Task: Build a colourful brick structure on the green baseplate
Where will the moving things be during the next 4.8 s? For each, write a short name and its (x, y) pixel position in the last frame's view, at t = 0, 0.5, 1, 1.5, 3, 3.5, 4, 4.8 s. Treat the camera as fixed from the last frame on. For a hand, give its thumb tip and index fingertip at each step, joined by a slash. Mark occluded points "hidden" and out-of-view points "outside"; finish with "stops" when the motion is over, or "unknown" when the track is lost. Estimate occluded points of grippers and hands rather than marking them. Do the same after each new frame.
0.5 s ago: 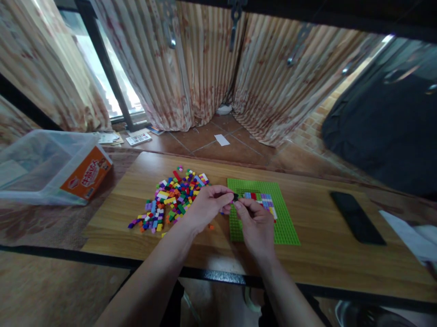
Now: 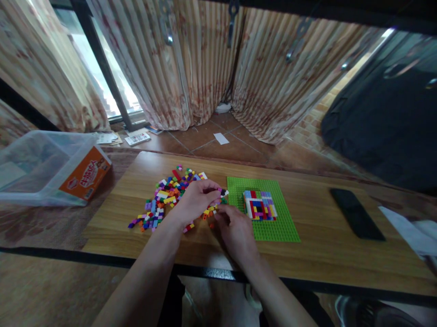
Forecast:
small black brick: (223, 193) (236, 199) (273, 202) hidden hidden hidden hidden hidden
small pink brick: hidden (232, 198) (234, 200) (243, 210) (219, 185) hidden hidden hidden
left hand: (224, 194)/(222, 194) (238, 204)/(234, 205) (239, 203)/(237, 205) (245, 212)/(245, 216) (220, 187)/(220, 187) (218, 187)/(220, 186) (217, 193)/(220, 197) (220, 192)/(221, 195)
right hand: (219, 214)/(214, 211) (235, 202)/(231, 203) (276, 206)/(271, 203) (264, 218)/(259, 216) (244, 223)/(239, 222) (214, 228)/(210, 223) (233, 208)/(224, 202) (233, 208)/(226, 205)

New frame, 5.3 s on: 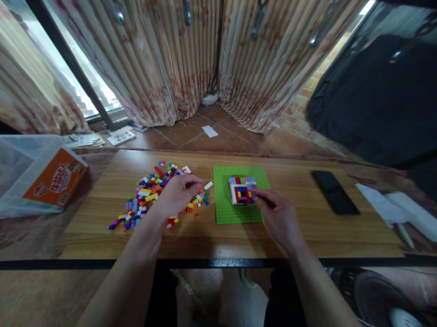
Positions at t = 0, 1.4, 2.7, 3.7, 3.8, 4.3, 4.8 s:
green baseplate with brick structure: (244, 193) (244, 193) (243, 192) (257, 201) (251, 201) (237, 200) (239, 200)
white brick: (208, 185) (208, 185) (208, 185) hidden hidden (202, 185) (217, 189)
left hand: (204, 186)/(205, 190) (203, 187)/(205, 191) (195, 187)/(199, 192) (211, 189)/(212, 190) (208, 189)/(211, 189) (197, 188)/(201, 189) (215, 194)/(221, 188)
right hand: (256, 198)/(250, 192) (249, 201)/(246, 197) (244, 204)/(238, 177) (241, 197)/(263, 182) (239, 197)/(261, 182) (251, 187)/(252, 183) (252, 186)/(251, 185)

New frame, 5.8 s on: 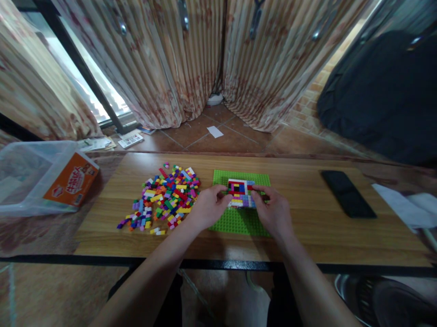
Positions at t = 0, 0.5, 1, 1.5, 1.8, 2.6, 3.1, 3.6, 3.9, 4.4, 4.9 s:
left hand: (230, 196)/(231, 194) (230, 201)/(229, 191) (229, 199)/(230, 198) (232, 198)/(229, 197) (232, 199)/(229, 198) (204, 173)/(204, 184) (202, 177)/(205, 182) (203, 179)/(207, 185) (208, 182)/(211, 190) (221, 196)/(229, 201) (223, 197)/(232, 201)
right hand: (254, 192)/(251, 189) (254, 193)/(251, 189) (254, 193)/(251, 189) (253, 194)/(250, 189) (253, 195)/(249, 188) (216, 217)/(210, 217) (210, 210)/(203, 209) (203, 205)/(198, 208) (234, 192)/(231, 191) stops

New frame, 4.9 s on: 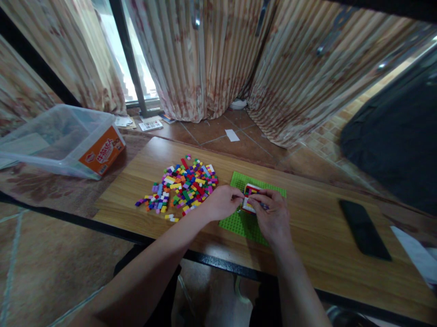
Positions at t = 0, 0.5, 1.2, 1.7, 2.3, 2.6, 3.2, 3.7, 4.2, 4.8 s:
green baseplate with brick structure: (254, 206) (254, 206) (254, 206) (261, 214) (260, 222) (253, 216) (257, 216) stops
left hand: (240, 200)/(246, 206) (239, 200)/(246, 206) (240, 202)/(245, 207) (250, 210)/(250, 207) (249, 206)/(254, 193) (244, 202)/(253, 193) (188, 153)/(191, 149) (161, 146)/(163, 142) (164, 150)/(167, 145) (189, 159)/(195, 159)
right hand: (250, 198)/(248, 197) (256, 195)/(254, 193) (255, 193)/(253, 190) (278, 191)/(267, 192) (282, 197)/(273, 202) (273, 195)/(271, 196) (221, 217)/(221, 203) (198, 193)/(214, 180) (202, 183)/(203, 180) (237, 174)/(236, 174)

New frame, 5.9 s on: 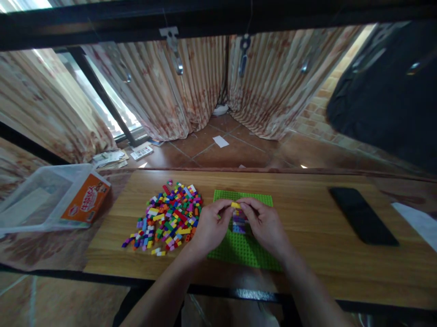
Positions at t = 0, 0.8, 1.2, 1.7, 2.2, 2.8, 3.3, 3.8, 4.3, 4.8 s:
long yellow brick: (236, 205) (201, 226) stops
long light blue brick: hidden hidden hidden hidden hidden (209, 205) (194, 195) (203, 201) (195, 198) (203, 202)
small green brick: hidden hidden hidden hidden hidden (213, 207) (198, 196) (206, 201) (198, 197) (207, 201)
small orange brick: hidden hidden hidden hidden hidden hidden (209, 217) (206, 206) (198, 202) (206, 207)
left hand: (234, 208)/(240, 208) (176, 194)/(183, 187) (187, 194)/(188, 188) (187, 197)/(185, 191) (190, 192)/(186, 188) (214, 209)/(214, 212) (196, 197)/(196, 201) (207, 204)/(206, 205) (200, 201)/(199, 202) (207, 205)/(208, 204)
right hand: (242, 205)/(234, 205) (206, 229)/(204, 228) (199, 232)/(195, 226) (202, 230)/(196, 227) (204, 220)/(200, 216) (214, 211)/(214, 217) (207, 219)/(206, 222) (207, 212)/(207, 218) (206, 218)/(206, 223) (211, 209)/(212, 209)

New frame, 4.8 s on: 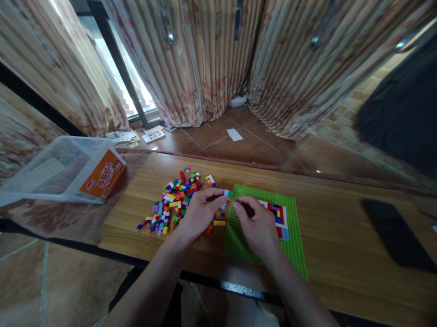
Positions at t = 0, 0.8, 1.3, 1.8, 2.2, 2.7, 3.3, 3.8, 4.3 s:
long light blue brick: (225, 194) (212, 184) (216, 193) (224, 191) (250, 198) (267, 201) (263, 202) stops
small green brick: (230, 194) (230, 206) hidden hidden hidden hidden hidden hidden hidden
left hand: (231, 199)/(231, 198) (220, 188)/(216, 190) (220, 193)/(217, 185) (226, 192)/(221, 190) (244, 203)/(245, 194) (249, 210)/(256, 197) (255, 213)/(259, 201) (256, 215)/(259, 195) (258, 221)/(263, 199)
right hand: (234, 203)/(232, 203) (228, 208)/(223, 207) (223, 212)/(213, 205) (239, 200)/(239, 201) (260, 202)/(252, 200) (276, 201)/(268, 202) (273, 202)/(266, 204) (272, 202)/(265, 205) (272, 206)/(267, 206)

